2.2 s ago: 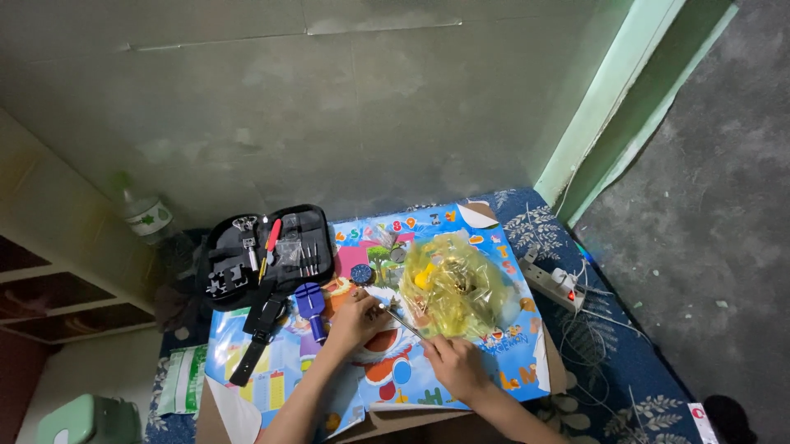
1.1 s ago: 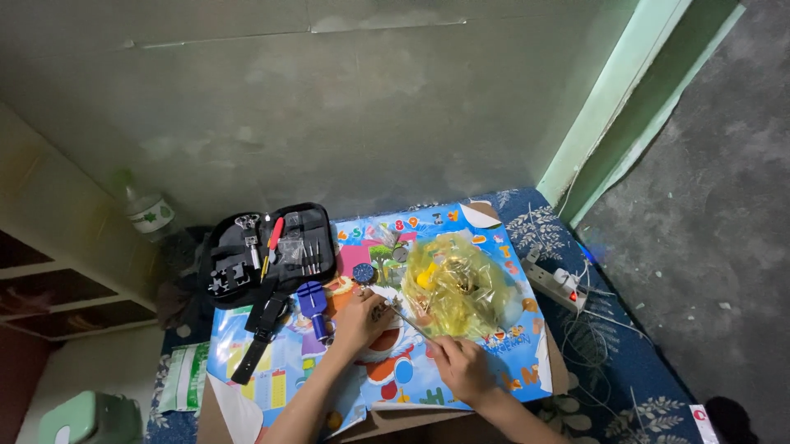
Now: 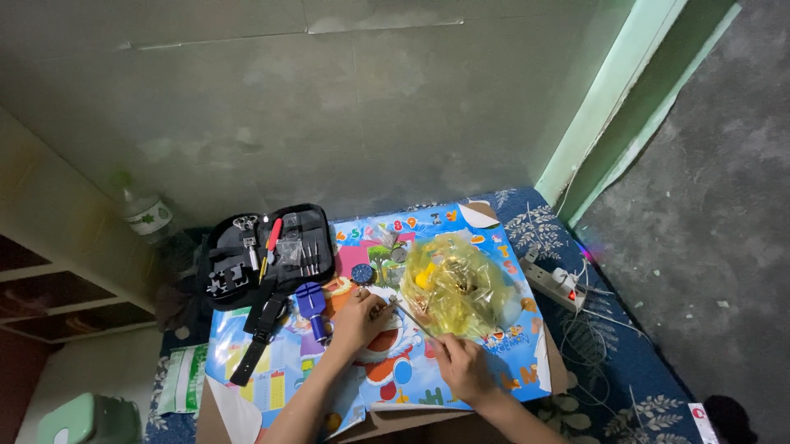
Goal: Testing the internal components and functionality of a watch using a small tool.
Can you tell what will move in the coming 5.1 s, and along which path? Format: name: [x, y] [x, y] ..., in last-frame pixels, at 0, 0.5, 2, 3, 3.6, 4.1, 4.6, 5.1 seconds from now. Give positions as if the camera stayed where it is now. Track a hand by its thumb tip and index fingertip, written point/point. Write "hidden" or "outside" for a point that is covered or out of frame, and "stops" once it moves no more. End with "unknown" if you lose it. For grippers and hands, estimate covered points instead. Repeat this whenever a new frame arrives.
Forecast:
slim metal tweezers: [417, 322] [417, 322] [415, 327] [402, 342] [409, 335] [403, 338] [403, 331] [409, 328]
left hand: [393, 308]/[382, 309] [391, 308]/[383, 308] [386, 311]/[383, 305] [395, 359]/[377, 337] [407, 355]/[382, 327] [404, 354]/[369, 332] [403, 341]/[378, 326] [403, 348]/[377, 325]
right hand: [429, 344]/[436, 348] [430, 341]/[435, 346] [428, 344]/[435, 350] [416, 353]/[431, 366] [423, 350]/[431, 358] [420, 352]/[425, 353] [422, 343]/[430, 347] [426, 341]/[432, 342]

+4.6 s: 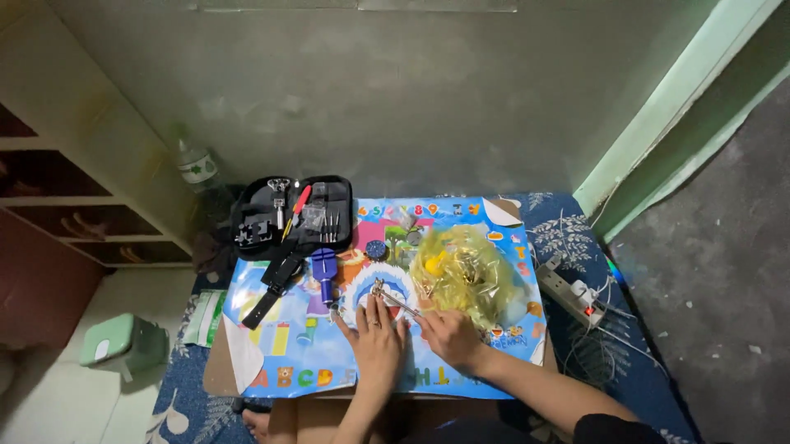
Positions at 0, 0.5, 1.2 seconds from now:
left hand: [400, 316]/[378, 298] [401, 323]/[380, 298] [411, 392]/[412, 339]
right hand: [417, 320]/[424, 325] [421, 319]/[427, 321] [428, 341]/[420, 310]

